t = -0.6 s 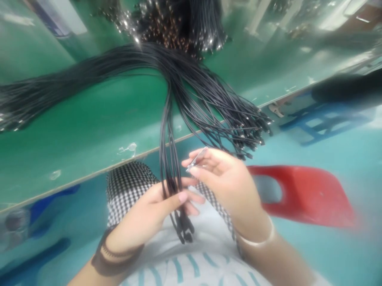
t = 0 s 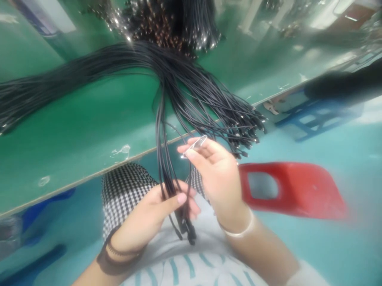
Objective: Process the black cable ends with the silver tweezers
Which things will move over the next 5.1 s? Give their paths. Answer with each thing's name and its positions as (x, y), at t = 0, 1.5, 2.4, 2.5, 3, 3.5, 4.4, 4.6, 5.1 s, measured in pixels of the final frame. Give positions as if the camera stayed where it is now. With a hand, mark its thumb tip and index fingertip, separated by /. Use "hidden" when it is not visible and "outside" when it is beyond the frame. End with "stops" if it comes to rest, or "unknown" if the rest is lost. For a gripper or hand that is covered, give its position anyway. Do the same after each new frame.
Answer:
silver clipper-style tweezers: (193, 148) (190, 169) (189, 170) (189, 170) (192, 167) (188, 162) (197, 147) (198, 147) (195, 178)
small bunch of black cables: (166, 167) (144, 168) (145, 169) (146, 169) (155, 170) (171, 168) (171, 171) (166, 171) (135, 172)
left hand: (189, 194)/(193, 194) (181, 185)/(175, 188) (179, 182)/(179, 187) (178, 183)/(180, 188) (183, 185)/(188, 186) (192, 193)/(201, 191) (199, 196)/(196, 197) (196, 193)/(194, 197) (186, 192)/(181, 198)
right hand: (188, 147)/(192, 141) (184, 174)/(190, 167) (181, 179)/(189, 166) (181, 178)/(188, 168) (189, 170)/(191, 162) (181, 169)/(181, 163) (192, 149)/(193, 141) (195, 152)/(197, 142) (183, 189)/(191, 174)

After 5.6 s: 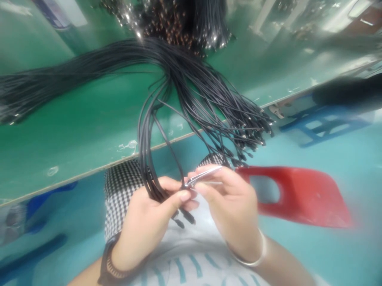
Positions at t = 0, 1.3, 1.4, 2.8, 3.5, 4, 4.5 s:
silver clipper-style tweezers: (202, 176) (208, 186) (209, 185) (209, 170) (185, 176) (210, 153) (200, 176)
small bunch of black cables: (147, 167) (155, 173) (155, 173) (155, 169) (168, 169) (171, 170) (146, 168)
left hand: (193, 190)/(189, 197) (183, 193)/(192, 202) (184, 192)/(192, 202) (192, 187)/(192, 192) (199, 199)/(203, 208) (200, 213)/(194, 209) (188, 186)/(179, 189)
right hand: (191, 182)/(195, 176) (197, 196)/(212, 185) (199, 194)/(212, 181) (198, 179)/(206, 168) (181, 185)/(183, 175) (204, 155)/(208, 148) (186, 188)/(195, 174)

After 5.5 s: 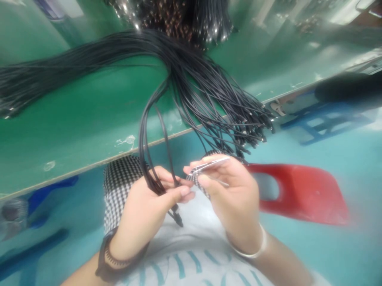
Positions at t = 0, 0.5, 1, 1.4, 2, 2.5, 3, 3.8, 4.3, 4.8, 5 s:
silver clipper-style tweezers: (207, 166) (197, 165) (196, 166) (203, 161) (196, 171) (208, 137) (200, 167) (196, 171) (202, 174) (197, 177) (196, 176)
small bunch of black cables: (146, 164) (150, 164) (150, 161) (152, 163) (170, 161) (173, 167) (150, 162) (150, 166) (153, 168) (145, 168) (145, 168)
left hand: (188, 185)/(177, 184) (181, 176)/(185, 172) (182, 176)/(186, 169) (184, 175)/(189, 173) (192, 194)/(201, 197) (197, 198)/(205, 191) (188, 181)/(188, 190) (188, 183)/(192, 192) (192, 189)/(187, 199) (190, 188)/(170, 196) (189, 187)/(172, 194)
right hand: (194, 176)/(201, 165) (186, 174)/(193, 161) (183, 175)/(190, 164) (190, 171)/(197, 160) (191, 181)/(194, 170) (197, 143)/(203, 132) (190, 181)/(196, 164) (186, 179)/(191, 173) (189, 186)/(199, 171) (180, 192)/(190, 174) (180, 190)/(188, 174)

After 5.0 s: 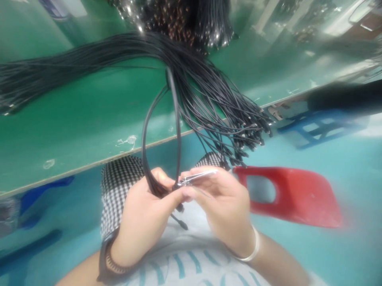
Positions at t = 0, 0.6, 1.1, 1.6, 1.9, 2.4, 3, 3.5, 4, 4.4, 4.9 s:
silver clipper-style tweezers: (197, 177) (206, 165) (191, 170) (203, 155) (187, 154) (237, 149) (206, 190) (203, 169) (195, 167) (207, 163) hidden
small bunch of black cables: (147, 168) (162, 165) (178, 158) (163, 163) (167, 172) (156, 158) (149, 149) (170, 159) (122, 151) (146, 153) (119, 137)
left hand: (190, 187)/(173, 194) (193, 185)/(192, 180) (196, 187)/(194, 204) (174, 176)/(175, 188) (192, 203)/(190, 198) unknown
right hand: (182, 191)/(190, 175) (208, 167)/(209, 159) (184, 181)/(187, 172) (192, 166)/(196, 153) (177, 165)/(183, 156) (234, 166)/(230, 156) (205, 183)/(202, 184) (206, 167)/(206, 167) (189, 171)/(192, 166) (199, 169)/(199, 153) unknown

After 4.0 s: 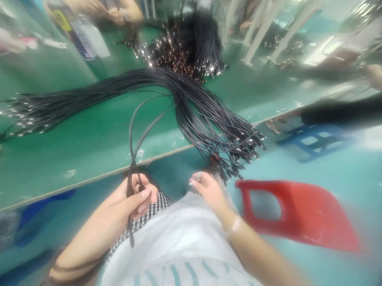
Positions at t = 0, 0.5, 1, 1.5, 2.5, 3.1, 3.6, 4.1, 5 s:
silver clipper-style tweezers: (195, 179) (201, 171) hidden hidden (189, 167) (193, 167) (192, 167) (194, 167) (192, 172)
small bunch of black cables: (133, 163) (154, 164) (133, 152) (148, 146) (167, 163) (165, 163) (167, 164) (168, 164) (173, 169)
left hand: (149, 189)/(149, 185) (181, 185)/(170, 191) (148, 172)/(149, 182) (161, 181)/(168, 187) (184, 185)/(181, 197) (182, 183)/(184, 189) (184, 187)/(182, 199) (186, 188)/(179, 195) (190, 187)/(167, 195)
right hand: (190, 182)/(192, 178) (195, 174)/(195, 164) unknown

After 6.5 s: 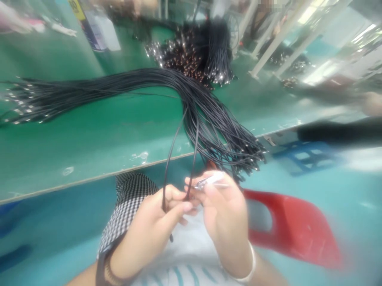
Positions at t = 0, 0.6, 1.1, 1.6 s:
silver clipper-style tweezers: (207, 183) (199, 185) (202, 184) (203, 180)
small bunch of black cables: (178, 175) (169, 173) (174, 175) (179, 174)
left hand: (190, 198)/(185, 203) (185, 196)/(179, 204) (187, 197)/(181, 205) (187, 189)/(178, 197)
right hand: (204, 182)/(208, 176) (187, 192)/(199, 182) (192, 187)/(198, 180) (195, 181)/(199, 175)

